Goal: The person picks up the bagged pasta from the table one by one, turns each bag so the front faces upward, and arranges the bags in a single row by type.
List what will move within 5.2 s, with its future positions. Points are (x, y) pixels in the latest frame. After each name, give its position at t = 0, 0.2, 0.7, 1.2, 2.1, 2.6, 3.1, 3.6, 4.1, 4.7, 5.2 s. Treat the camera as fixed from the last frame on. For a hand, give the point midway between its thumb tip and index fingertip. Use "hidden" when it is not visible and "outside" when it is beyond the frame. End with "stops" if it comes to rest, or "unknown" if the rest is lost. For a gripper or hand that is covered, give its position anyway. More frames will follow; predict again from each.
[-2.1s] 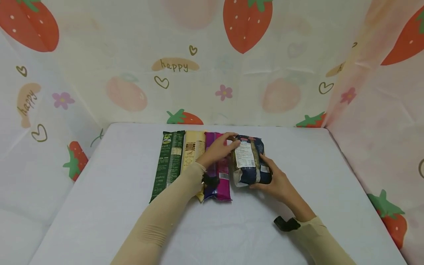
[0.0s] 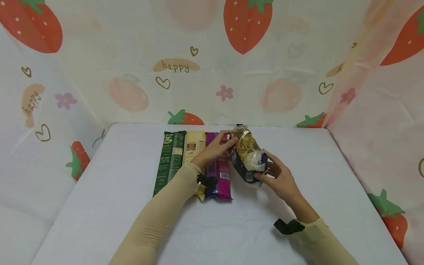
navy and clear Agnesi pasta bag: (248, 155) (247, 155) (246, 158) (251, 158) (253, 156) (253, 156) (258, 150) (262, 147) (265, 146) stops
left hand: (231, 135) (230, 136) (230, 140) (228, 137) (231, 141) (233, 142) (239, 140) (244, 139) (247, 140) stops
right hand: (252, 160) (254, 158) (249, 161) (255, 159) (259, 159) (261, 163) (265, 158) (268, 154) (271, 152) stops

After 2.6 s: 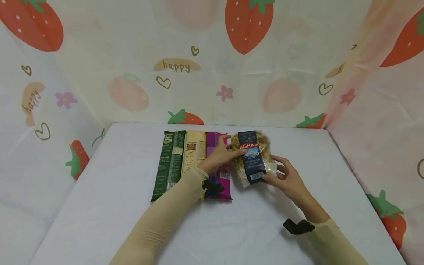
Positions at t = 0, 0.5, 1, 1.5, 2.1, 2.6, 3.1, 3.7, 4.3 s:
navy and clear Agnesi pasta bag: (253, 156) (258, 150) (262, 147) stops
left hand: (233, 142) (239, 140) (244, 139) (247, 141) (247, 140) (247, 141) (240, 146) (223, 140) (213, 138)
right hand: (261, 164) (265, 158) (268, 154) (271, 153) (271, 151) (272, 152) (273, 151) (261, 152) (237, 164)

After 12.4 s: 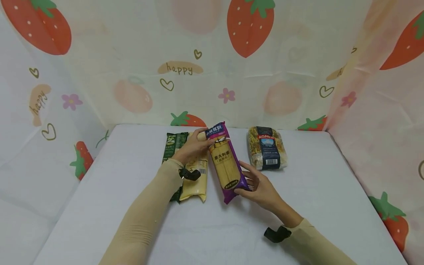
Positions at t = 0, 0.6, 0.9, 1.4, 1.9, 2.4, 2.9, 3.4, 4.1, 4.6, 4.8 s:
left hand: (208, 134) (212, 132) (216, 133) (220, 136) (223, 139) (225, 140) (225, 141) (225, 142) (212, 141) (202, 138) (199, 137)
right hand: (233, 173) (231, 173) (232, 170) (232, 168) (233, 170) (235, 170) (235, 171) (235, 172) (226, 171) (214, 176) (210, 177)

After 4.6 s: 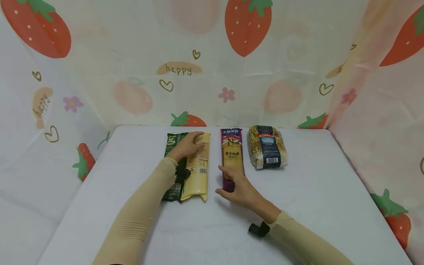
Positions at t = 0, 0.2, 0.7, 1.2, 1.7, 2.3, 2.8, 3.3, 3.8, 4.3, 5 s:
pale yellow spaghetti bag: (197, 166) (197, 166) (197, 166) (196, 165) (197, 167) (199, 171) (201, 172) (205, 169) (207, 167) (208, 164) (208, 162)
left hand: (202, 138) (199, 136) (197, 137) (197, 137) (198, 140) (199, 142) (198, 142) (200, 140) (201, 133) (196, 132) (199, 134)
right hand: (215, 175) (211, 176) (204, 178) (199, 178) (198, 180) (197, 182) (200, 182) (206, 180) (209, 179) (209, 176) (209, 175)

